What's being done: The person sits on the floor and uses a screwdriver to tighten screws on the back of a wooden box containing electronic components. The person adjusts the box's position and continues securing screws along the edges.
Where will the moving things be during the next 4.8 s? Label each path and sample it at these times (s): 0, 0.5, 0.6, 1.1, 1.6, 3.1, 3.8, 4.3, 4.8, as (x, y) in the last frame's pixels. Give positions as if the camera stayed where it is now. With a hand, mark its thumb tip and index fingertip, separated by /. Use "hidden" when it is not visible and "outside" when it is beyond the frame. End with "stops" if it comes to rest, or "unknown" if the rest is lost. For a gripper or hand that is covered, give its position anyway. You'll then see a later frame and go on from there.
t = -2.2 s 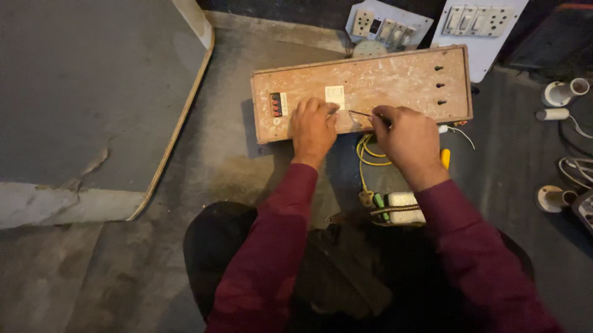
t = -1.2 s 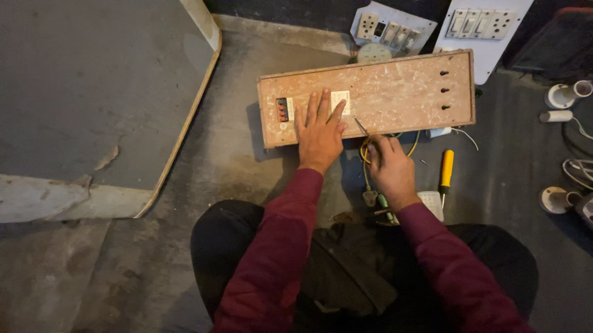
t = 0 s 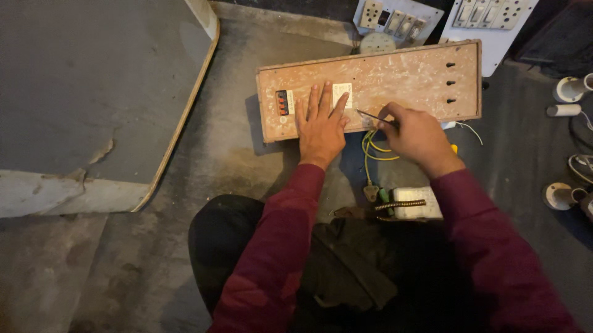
green-handled screwdriver: (385, 121) (380, 127) (379, 122) (367, 136) (365, 126) (362, 136) (372, 130) (369, 129) (367, 128)
right hand: (379, 125)/(385, 117) (380, 132)/(383, 126) (381, 126)/(382, 120) (365, 141)/(371, 135) (362, 131)/(370, 126) (358, 138)/(359, 145) (372, 132)/(375, 139) (370, 129)/(376, 134) (367, 129)/(370, 137)

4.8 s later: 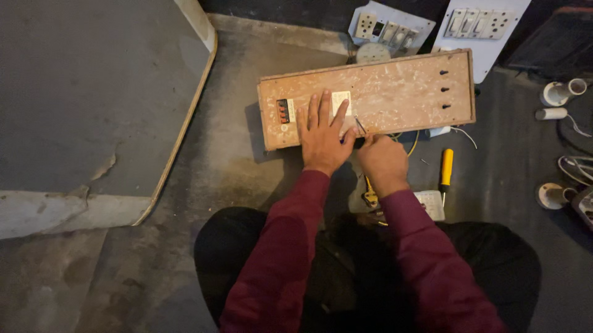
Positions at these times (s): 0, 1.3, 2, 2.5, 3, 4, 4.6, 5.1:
green-handled screwdriver: (366, 135) (364, 134) (366, 134) (370, 128) (368, 133) (372, 124) (364, 136) (365, 134)
right hand: (366, 136)/(369, 143) (358, 137)/(366, 143) (366, 136)/(366, 145) (370, 139)/(377, 141) (366, 138)/(372, 141) (365, 129)/(381, 132) (366, 130)/(364, 139) (366, 135)/(365, 146)

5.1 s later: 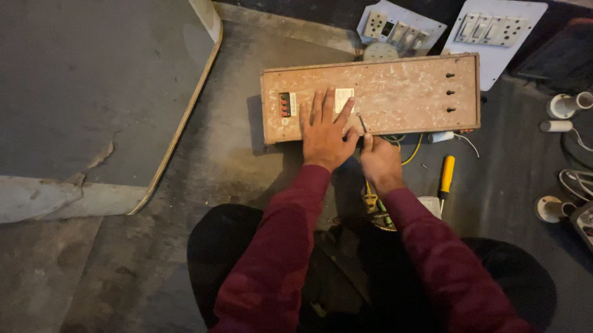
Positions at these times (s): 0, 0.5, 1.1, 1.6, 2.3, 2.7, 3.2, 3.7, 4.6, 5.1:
green-handled screwdriver: (367, 133) (366, 133) (367, 134) (366, 134) (364, 135) (363, 135) (376, 129) (374, 131) (383, 128) (384, 120)
right hand: (367, 134)/(366, 145) (366, 134)/(367, 145) (367, 136)/(370, 149) (366, 137)/(369, 144) (366, 135)/(361, 153) (364, 136)/(362, 145) (375, 130)/(377, 128) (373, 133)/(379, 134) (382, 130)/(382, 129) (384, 124)/(386, 122)

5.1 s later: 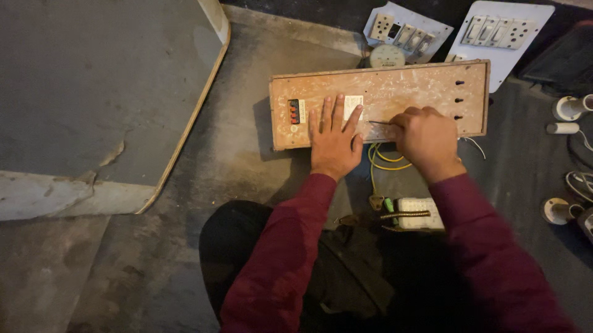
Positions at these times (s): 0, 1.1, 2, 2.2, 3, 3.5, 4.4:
wooden speaker box: (380, 105) (364, 127) (353, 146) (355, 148) (351, 149) (342, 161) (343, 159)
green-handled screwdriver: (393, 124) (400, 171) (451, 178) (452, 179) (466, 160) (442, 160) (446, 159)
left hand: (360, 138)/(359, 105) (361, 172)/(372, 158) (437, 153)/(439, 132) (440, 156)/(450, 132) (444, 158)/(442, 135) (434, 151)/(435, 127) (439, 150)/(435, 125)
right hand: (393, 128)/(395, 125) (397, 174)/(400, 172) (448, 174)/(449, 164) (452, 179)/(453, 174) (466, 162)/(472, 167) (445, 161)/(437, 169) (448, 162)/(443, 168)

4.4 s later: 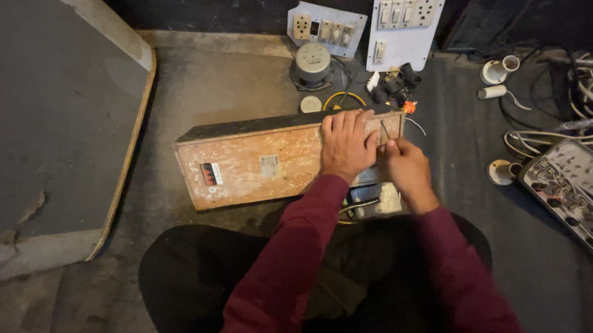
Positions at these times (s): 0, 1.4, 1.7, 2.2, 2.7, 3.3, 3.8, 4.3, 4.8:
green-handled screwdriver: (389, 140) (390, 143) (391, 144) (382, 141) (396, 148) (397, 150) (398, 143) (401, 143) (404, 148)
right hand: (391, 143)/(388, 149) (389, 147)/(390, 151) (392, 150)/(395, 152) (384, 143)/(382, 153) (397, 152)/(393, 153) (398, 152)/(396, 153) (393, 154)/(404, 153) (400, 142)/(403, 149) (404, 145)/(404, 148)

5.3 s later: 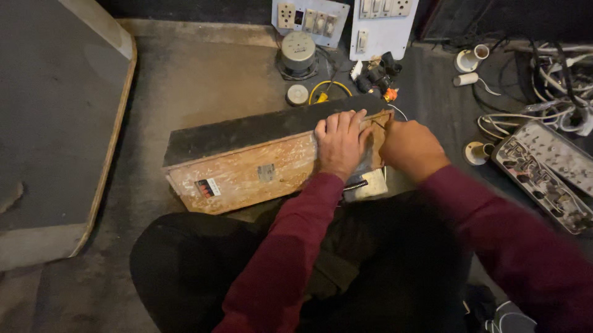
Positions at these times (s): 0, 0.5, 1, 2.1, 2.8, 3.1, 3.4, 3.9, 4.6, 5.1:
green-handled screwdriver: (387, 130) (385, 137) (392, 138) (383, 144) (373, 144) (374, 144) (388, 135) (390, 131) stops
left hand: (370, 130)/(362, 110) (369, 129)/(360, 107) (369, 128)/(359, 108) (357, 134)/(358, 102) (360, 130)/(356, 100) (361, 130)/(354, 101) stops
right hand: (390, 145)/(395, 140) (381, 141)/(367, 135) (393, 142)/(389, 138) (385, 151)/(384, 144) (371, 146)/(373, 149) (373, 147)/(375, 146) (391, 138)/(392, 136) (390, 134)/(390, 128) (392, 124)/(390, 131) (395, 126)/(385, 134)

